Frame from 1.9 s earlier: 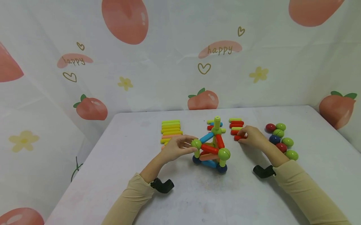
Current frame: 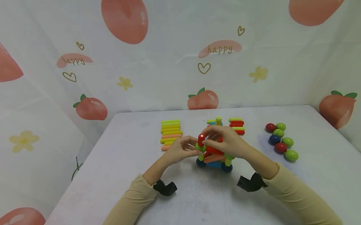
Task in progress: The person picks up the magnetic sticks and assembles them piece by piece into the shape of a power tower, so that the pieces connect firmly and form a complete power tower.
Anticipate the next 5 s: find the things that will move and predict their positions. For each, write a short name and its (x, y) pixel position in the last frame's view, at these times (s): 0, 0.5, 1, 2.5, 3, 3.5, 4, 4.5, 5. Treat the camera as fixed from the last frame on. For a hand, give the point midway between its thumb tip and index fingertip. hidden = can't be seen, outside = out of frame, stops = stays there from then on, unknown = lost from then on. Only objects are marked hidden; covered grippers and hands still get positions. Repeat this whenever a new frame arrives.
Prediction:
short red magnetic stick: (240, 133) (240, 133) (240, 133) (231, 131) (224, 144) (224, 144) (227, 143) stops
left hand: (199, 150) (199, 150) (193, 149) stops
right hand: (201, 142) (208, 135) (234, 122) (230, 133) (225, 144) (225, 144) (255, 121) (272, 134) (273, 139)

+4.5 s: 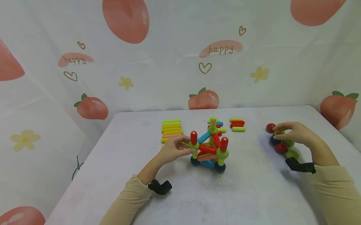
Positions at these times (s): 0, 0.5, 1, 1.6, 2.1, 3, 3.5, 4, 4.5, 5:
dark blue magnetic ball: (275, 140) (274, 139) (262, 127) (230, 113) (218, 113) stops
red magnetic ball: (271, 128) (271, 128) (271, 128) (271, 128) (271, 128) (271, 128) (271, 128) (271, 128) (264, 121) (247, 116)
left hand: (192, 147) (193, 148) (193, 148) (198, 151) stops
right hand: (273, 134) (274, 139) (261, 127) (233, 113) (221, 113) (244, 108) (270, 119) (271, 125) (263, 119) (248, 114)

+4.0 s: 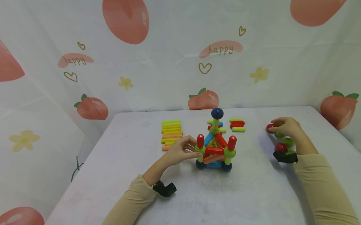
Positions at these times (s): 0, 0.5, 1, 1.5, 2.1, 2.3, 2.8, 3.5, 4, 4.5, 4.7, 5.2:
red magnetic ball: (271, 128) (264, 121) (247, 116) (225, 123) (206, 131) (204, 133) stops
red magnetic ball: (281, 148) (281, 148) (281, 148) (281, 148) (281, 148) (281, 148) (281, 148) (281, 148) (281, 148) (281, 148) (277, 143) (250, 127)
right hand: (272, 126) (263, 119) (248, 114) (227, 123) (208, 132) (206, 134) (204, 134) (250, 124) (277, 140) (278, 146) (275, 141) (253, 126)

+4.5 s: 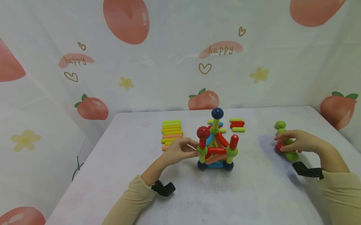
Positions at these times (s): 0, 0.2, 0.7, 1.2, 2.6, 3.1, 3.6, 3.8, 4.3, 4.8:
red magnetic ball: (280, 148) (277, 143) (250, 127) (237, 131) hidden (238, 131) stops
long pink magnetic stick: (165, 148) (165, 148) (165, 148) (165, 148) (174, 149) (182, 141) (196, 125) (199, 126) (206, 128) (210, 131)
right hand: (277, 145) (275, 141) (253, 126) (240, 131) unknown

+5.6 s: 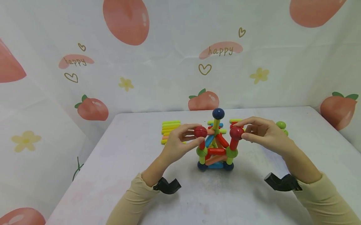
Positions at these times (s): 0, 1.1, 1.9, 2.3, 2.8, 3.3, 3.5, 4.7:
long yellow magnetic stick: (182, 145) (182, 145) (177, 142) (180, 130) (203, 143) (214, 147) (218, 147) (217, 143)
left hand: (201, 134) (179, 142) (180, 138) (176, 125) (201, 143) (217, 149) (220, 150) (199, 128)

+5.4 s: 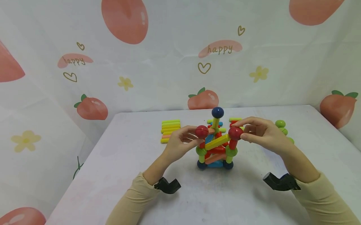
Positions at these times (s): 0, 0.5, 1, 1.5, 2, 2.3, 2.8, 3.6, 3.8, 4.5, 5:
long yellow magnetic stick: (165, 141) (165, 141) (165, 141) (176, 141) (179, 137) (186, 118) (205, 117) (217, 125) (218, 127) stops
left hand: (200, 136) (185, 133) (180, 139) (179, 144) (181, 132) (180, 113) (194, 109) (210, 118) (211, 121) (213, 118) (217, 119)

